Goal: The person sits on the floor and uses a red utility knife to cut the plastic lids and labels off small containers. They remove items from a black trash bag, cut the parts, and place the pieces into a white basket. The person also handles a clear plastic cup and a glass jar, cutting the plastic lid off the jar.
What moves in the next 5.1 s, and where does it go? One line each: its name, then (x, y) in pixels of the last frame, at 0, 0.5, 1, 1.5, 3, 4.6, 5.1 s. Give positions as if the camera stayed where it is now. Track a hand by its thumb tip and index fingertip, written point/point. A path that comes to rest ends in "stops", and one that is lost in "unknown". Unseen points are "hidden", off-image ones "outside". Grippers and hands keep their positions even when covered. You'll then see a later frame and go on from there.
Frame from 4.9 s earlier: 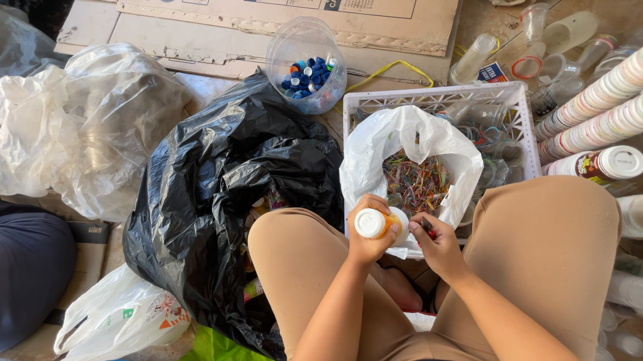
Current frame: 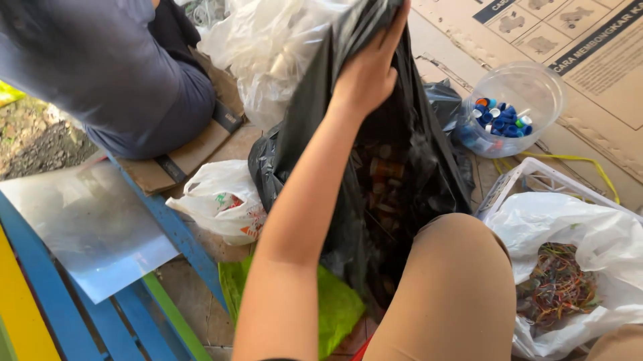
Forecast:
red utility knife: hidden (434, 220) (491, 207) (581, 268) (463, 236) (484, 139) (595, 280)
black trash bag of cups: (367, 170) (370, 158) (363, 180) (394, 224) (331, 253) (338, 222) (334, 219)
left hand: (382, 58)/(406, 9) (409, 48)/(422, 34) (353, 153)/(346, 61) (395, 136)/(389, 137) (344, 214)/(351, 199) (274, 204)/(280, 181) (334, 296)/(327, 266)

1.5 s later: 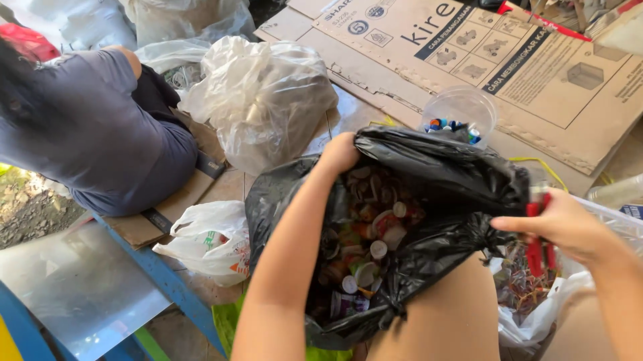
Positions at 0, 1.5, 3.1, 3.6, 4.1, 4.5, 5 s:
red utility knife: (537, 233) (435, 225) (438, 137) (558, 244) outside outside outside
black trash bag of cups: (382, 231) (327, 269) (329, 239) (324, 236) (287, 222) (304, 199) (304, 199)
white plastic bag of trimmings: (537, 286) (537, 286) (537, 286) (537, 286) (537, 286) (537, 286) (506, 246)
left hand: (363, 147)/(357, 149) (330, 227)/(334, 212) (264, 229)/(266, 206) (334, 309)/(323, 280) (329, 273)/(324, 258) (547, 349)/(538, 328) (487, 314)/(476, 296)
right hand: (501, 227)/(523, 223) (388, 234)/(390, 233) (428, 154)/(433, 135) unknown

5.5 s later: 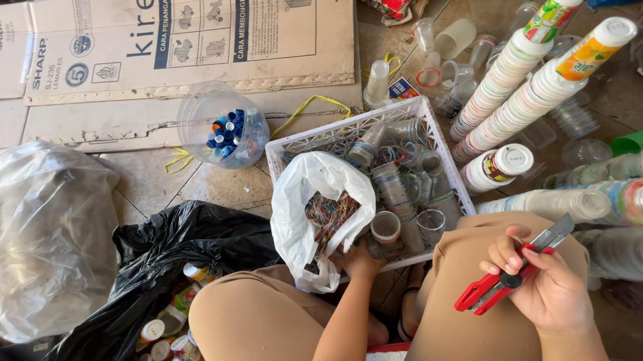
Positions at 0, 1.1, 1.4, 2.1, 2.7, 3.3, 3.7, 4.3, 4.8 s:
red utility knife: (510, 275) (393, 241) (414, 251) (423, 313) (396, 340) (403, 347) (401, 359) (403, 349) (407, 349)
clear plastic cup: (385, 230) (372, 273) (381, 264) (357, 296) (339, 273) (338, 277) stops
white plastic bag of trimmings: (320, 216) (327, 227) stops
left hand: (385, 262)/(364, 239) (379, 278)/(371, 245) (375, 276)/(367, 253) (346, 274)/(375, 261) (324, 266)/(355, 248) (343, 291)/(344, 244) (344, 290)/(337, 244) (356, 281)/(333, 243) (349, 288)/(331, 242)
right hand: (530, 252)/(513, 230) (393, 251)/(395, 248) (398, 261)/(402, 258) (405, 295)/(411, 274) (389, 289)/(381, 288) (394, 287)/(383, 296) (391, 295)/(381, 303) (391, 292)/(380, 295) (394, 288)/(383, 296)

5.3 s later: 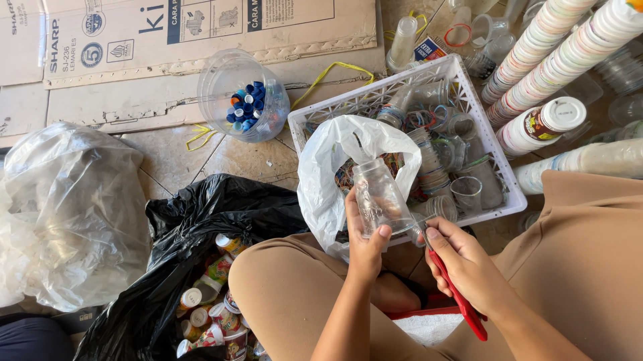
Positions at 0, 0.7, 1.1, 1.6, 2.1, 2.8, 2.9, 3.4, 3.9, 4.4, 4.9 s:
red utility knife: (455, 289) (457, 289) (452, 282) (454, 284) (453, 283) (456, 270) (454, 273) (433, 270) (423, 254) (440, 247) (444, 252)
clear plastic cup: (383, 200) (383, 199) (387, 201) (382, 202) (383, 202) (391, 207) (387, 207) (343, 194) (336, 189) (396, 205) (390, 219)
left hand: (386, 225)/(364, 184) (395, 228)/(366, 184) (397, 226)/(364, 185) (394, 228)/(356, 188) (399, 225)/(358, 189) (405, 239)/(366, 190) (404, 240)/(364, 190) (367, 210)/(325, 184) (332, 192)/(333, 185) (360, 193)/(344, 183) (375, 239)/(372, 182)
right hand: (431, 231)/(419, 240) (433, 229)/(420, 240) (433, 226)/(421, 236) (434, 228)/(423, 237) (433, 227)/(422, 235) (433, 230)/(427, 235) (430, 232)/(424, 235) (416, 225)/(413, 230) (400, 210)/(400, 198) (418, 207)/(424, 202) (417, 215)/(423, 209)

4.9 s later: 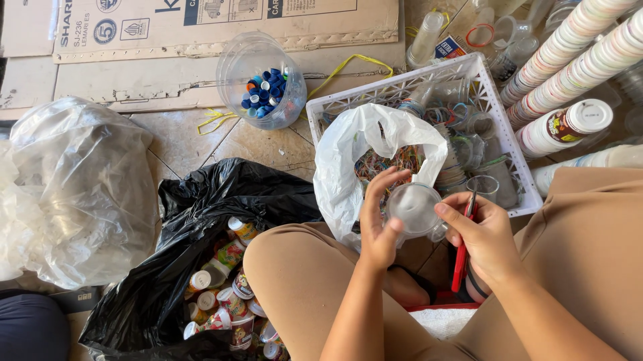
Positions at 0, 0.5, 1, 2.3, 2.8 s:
red utility knife: (463, 246) (464, 238) (454, 235) (457, 235) (456, 246)
clear plastic cup: (413, 210) (421, 222) (421, 220) (416, 235) (417, 235)
left hand: (404, 226)/(400, 171) (450, 255)/(415, 183) (446, 250)/(420, 180) (437, 238)/(409, 191) (441, 244)/(414, 190)
right hand: (438, 208)/(443, 203) (488, 200)/(455, 233) (473, 205)/(447, 241) (466, 216)/(449, 240) (466, 215)/(447, 243)

